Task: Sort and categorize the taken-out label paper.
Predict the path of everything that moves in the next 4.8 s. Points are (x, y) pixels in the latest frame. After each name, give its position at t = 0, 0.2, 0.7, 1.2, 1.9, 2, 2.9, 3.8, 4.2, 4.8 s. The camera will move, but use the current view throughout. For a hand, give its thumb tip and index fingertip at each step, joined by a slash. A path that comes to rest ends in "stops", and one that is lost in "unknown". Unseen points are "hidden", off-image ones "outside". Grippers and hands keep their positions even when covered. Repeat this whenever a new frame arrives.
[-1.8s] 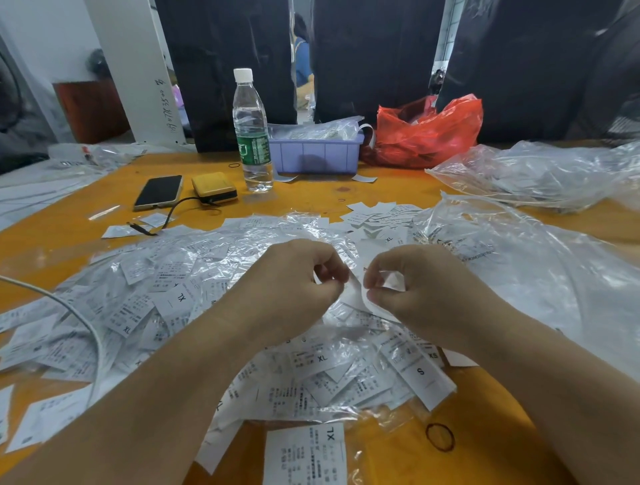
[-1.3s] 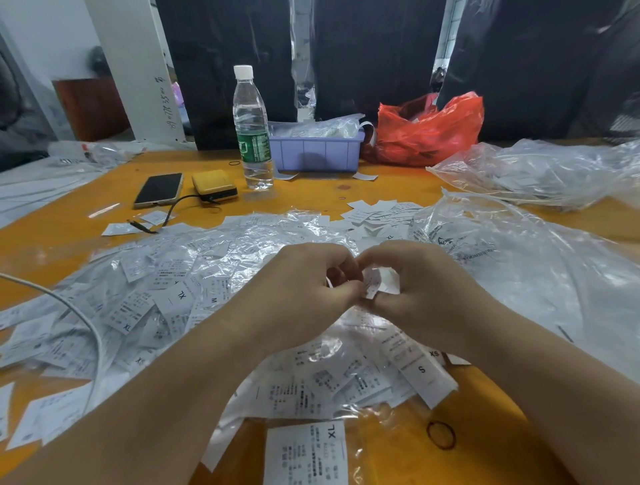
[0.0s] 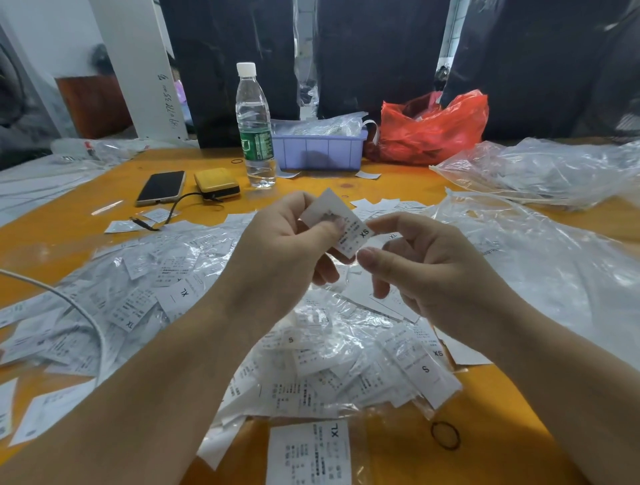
white XS paper label: (337, 224) (340, 230) (358, 237) (366, 218) (403, 200) (404, 211) (408, 231) (421, 230) (421, 229) (414, 239)
small clear plastic bag: (333, 277) (337, 279) (346, 279) (380, 271) (363, 256) (367, 257) (363, 253) (364, 251) (376, 251) (366, 244)
left hand: (338, 222)/(343, 226) (343, 226)/(344, 228) (368, 231)/(364, 239) (410, 272)/(374, 281) (358, 259)/(344, 270) (355, 261)/(337, 266) (369, 263)/(364, 235) (333, 247)/(356, 250) (396, 249)/(371, 258) (356, 244)/(355, 252)
right hand: (363, 255)/(352, 232) (353, 281)/(345, 236) (362, 255)/(349, 278) (368, 239)/(341, 242) (409, 221)/(403, 220) (403, 226)/(418, 229) (375, 254)/(422, 254) (383, 243)/(389, 244) (378, 237)/(394, 253) (366, 258)/(378, 265)

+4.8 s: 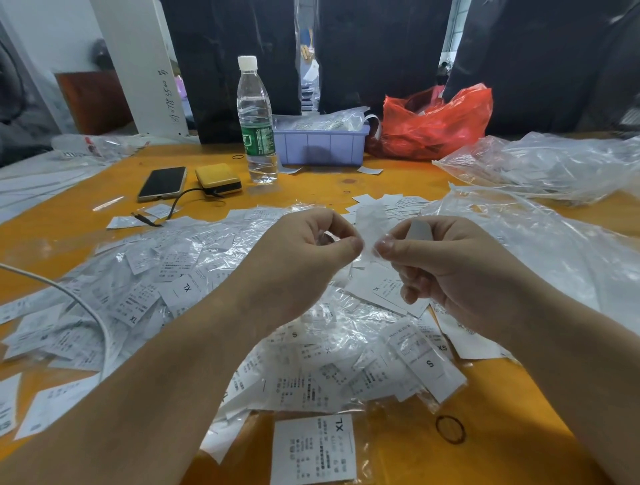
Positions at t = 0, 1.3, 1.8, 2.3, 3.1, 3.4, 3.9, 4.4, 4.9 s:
white XS paper label: (419, 233) (408, 247) (420, 234) (418, 234) (416, 234) (402, 228) (397, 225) (384, 235) (385, 232)
small clear plastic bag: (370, 238) (361, 256) (369, 262) (367, 263) (370, 272) (372, 274) (381, 283) (372, 279) (368, 277)
left hand: (360, 239)/(359, 246) (362, 231)/(364, 237) (363, 242)/(364, 253) (369, 253)/(361, 264) (376, 262)/(366, 271) (375, 265)/(365, 272) (389, 273)/(381, 280) (380, 260)/(371, 274) (375, 256)/(368, 270)
right hand: (370, 253)/(383, 260) (363, 273)/(360, 275) (374, 250)/(385, 262) (393, 207)/(429, 242) (410, 226)/(415, 225) (408, 221)/(413, 218) (397, 207)/(414, 215) (382, 241)/(394, 205) (378, 244)/(392, 231)

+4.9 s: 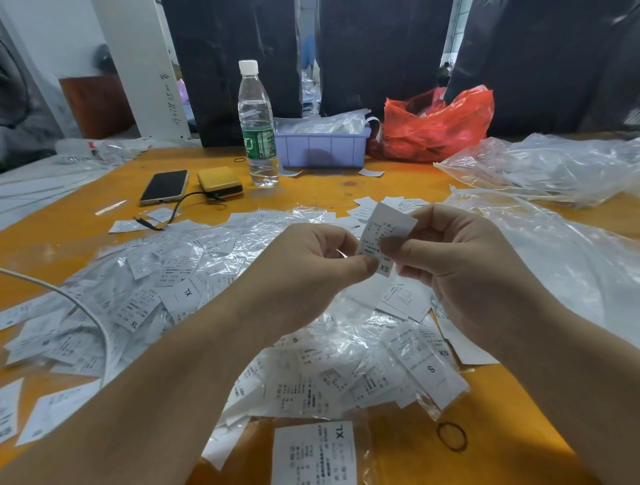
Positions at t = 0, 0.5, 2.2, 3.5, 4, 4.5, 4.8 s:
white XS paper label: (385, 237) (369, 244) (315, 313) stops
white XL paper label: hidden hidden hidden (400, 303) (386, 247) (379, 246) (384, 223)
small clear plastic bag: hidden hidden (324, 239) (350, 251) (344, 252) (350, 254) (354, 265)
left hand: (376, 261)/(368, 275) (367, 254)/(364, 268) (287, 236)/(316, 229) (349, 249)/(346, 226) (330, 238)/(347, 222) (364, 246)/(361, 221) (369, 254)/(365, 236)
right hand: (378, 249)/(392, 236) (381, 234)/(374, 226) (374, 308)/(364, 272) (397, 293)/(362, 278) (388, 242)/(380, 242) (363, 263)/(362, 239) (377, 256)/(375, 222)

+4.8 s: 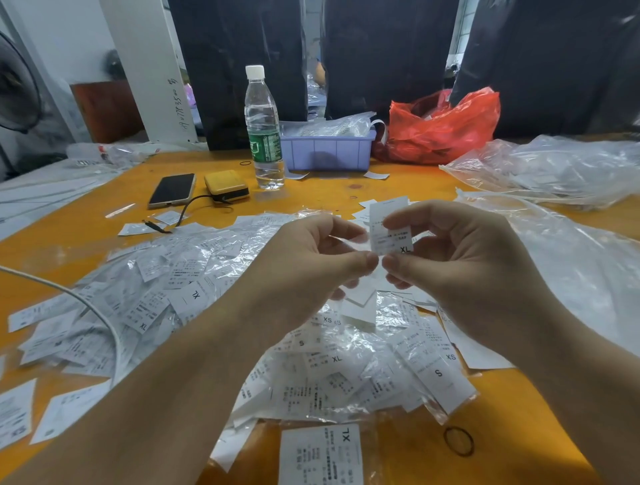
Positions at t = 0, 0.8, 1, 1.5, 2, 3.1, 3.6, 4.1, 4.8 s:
white XL paper label: (390, 227) (382, 247) (382, 241) (388, 251) (394, 222) (397, 245) (398, 245) (398, 250) (411, 232)
small clear plastic bag: (360, 268) (350, 245) (360, 259) (364, 273) (369, 282) (373, 289) (372, 287) (371, 289) (368, 283)
left hand: (375, 258)/(371, 239) (352, 223)/(348, 247) (367, 247)/(354, 258) (379, 255)/(376, 267) (383, 266)/(376, 276) (387, 270)/(375, 286) (391, 257)/(377, 277) (391, 267)/(383, 274) (376, 266)/(379, 264)
right hand: (382, 259)/(381, 226) (380, 246)/(374, 245) (375, 258)/(369, 235) (377, 260)/(369, 254) (386, 247)/(391, 230) (396, 249)/(390, 204) (388, 258)/(388, 247) (386, 264)/(384, 255) (400, 240)/(403, 238)

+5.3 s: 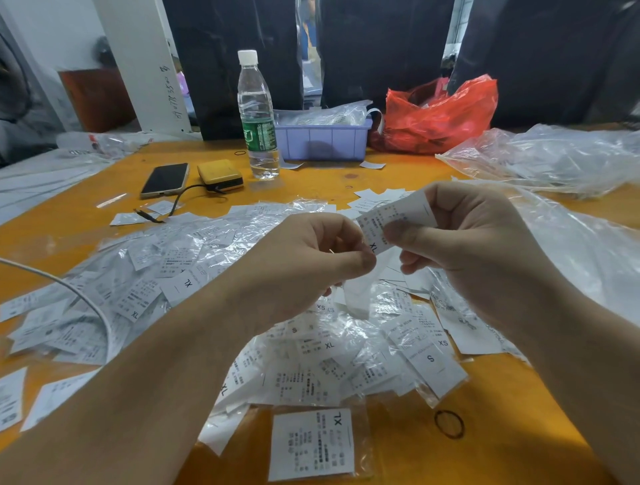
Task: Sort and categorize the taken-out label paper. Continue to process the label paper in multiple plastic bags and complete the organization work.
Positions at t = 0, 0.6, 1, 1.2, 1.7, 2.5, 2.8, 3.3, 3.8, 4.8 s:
white XL paper label: (397, 222) (398, 226) (401, 226) (401, 226) (400, 233) (408, 229) (404, 232) (400, 223) (411, 210) (411, 229)
small clear plastic bag: (365, 275) (352, 262) (354, 265) (353, 264) (356, 269) (360, 265) (362, 269) (362, 269) (357, 257) (361, 273)
left hand: (385, 262)/(375, 264) (369, 231)/(370, 237) (368, 237)/(367, 242) (367, 234)/(365, 239) (373, 238)/(379, 246) (378, 232)/(377, 243) (382, 242)/(386, 250) (375, 250)/(387, 240) (370, 234)/(372, 218) (363, 256)/(378, 243)
right hand: (383, 231)/(389, 224) (381, 237)/(387, 231) (388, 235)/(391, 231) (387, 237)/(392, 231) (382, 245)/(379, 242) (393, 244)/(388, 245) (386, 245)/(387, 249) (384, 227)/(380, 226) (397, 220)/(395, 220) (402, 238)/(400, 237)

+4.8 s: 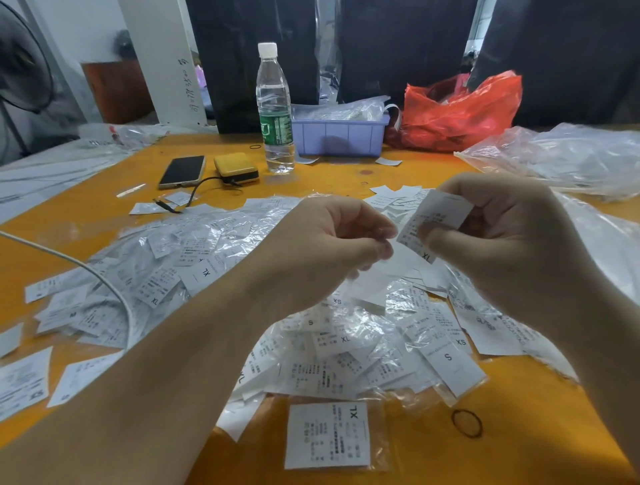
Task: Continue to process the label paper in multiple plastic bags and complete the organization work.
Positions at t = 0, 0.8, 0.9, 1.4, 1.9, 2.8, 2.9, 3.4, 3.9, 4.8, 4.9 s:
white XL paper label: (434, 225) (426, 224) (425, 224) (419, 212) (399, 188) (380, 199) (384, 202) (374, 210) (366, 204) (372, 212) (376, 212)
small clear plastic bag: (380, 268) (381, 267) (380, 266) (380, 259) (377, 260) (377, 267) (376, 270) (374, 272) (372, 271) (372, 278) (375, 278)
left hand: (382, 251)/(398, 238) (387, 237)/(401, 240) (388, 236)/(398, 241) (389, 224)/(392, 233) (378, 209)/(382, 216) (362, 228)/(368, 236) (362, 232)/(368, 240) (381, 223)/(381, 230) (371, 218)/(374, 212) (380, 235)/(373, 223) (381, 235)/(375, 226)
right hand: (424, 233)/(421, 233) (412, 233)/(409, 235) (410, 235)/(404, 235) (409, 230)/(397, 211) (388, 249)/(395, 269) (388, 248)/(396, 260) (380, 245)/(392, 257) (390, 242)/(387, 255) (384, 239)/(391, 253) (387, 253)/(384, 262) (389, 251)/(385, 261)

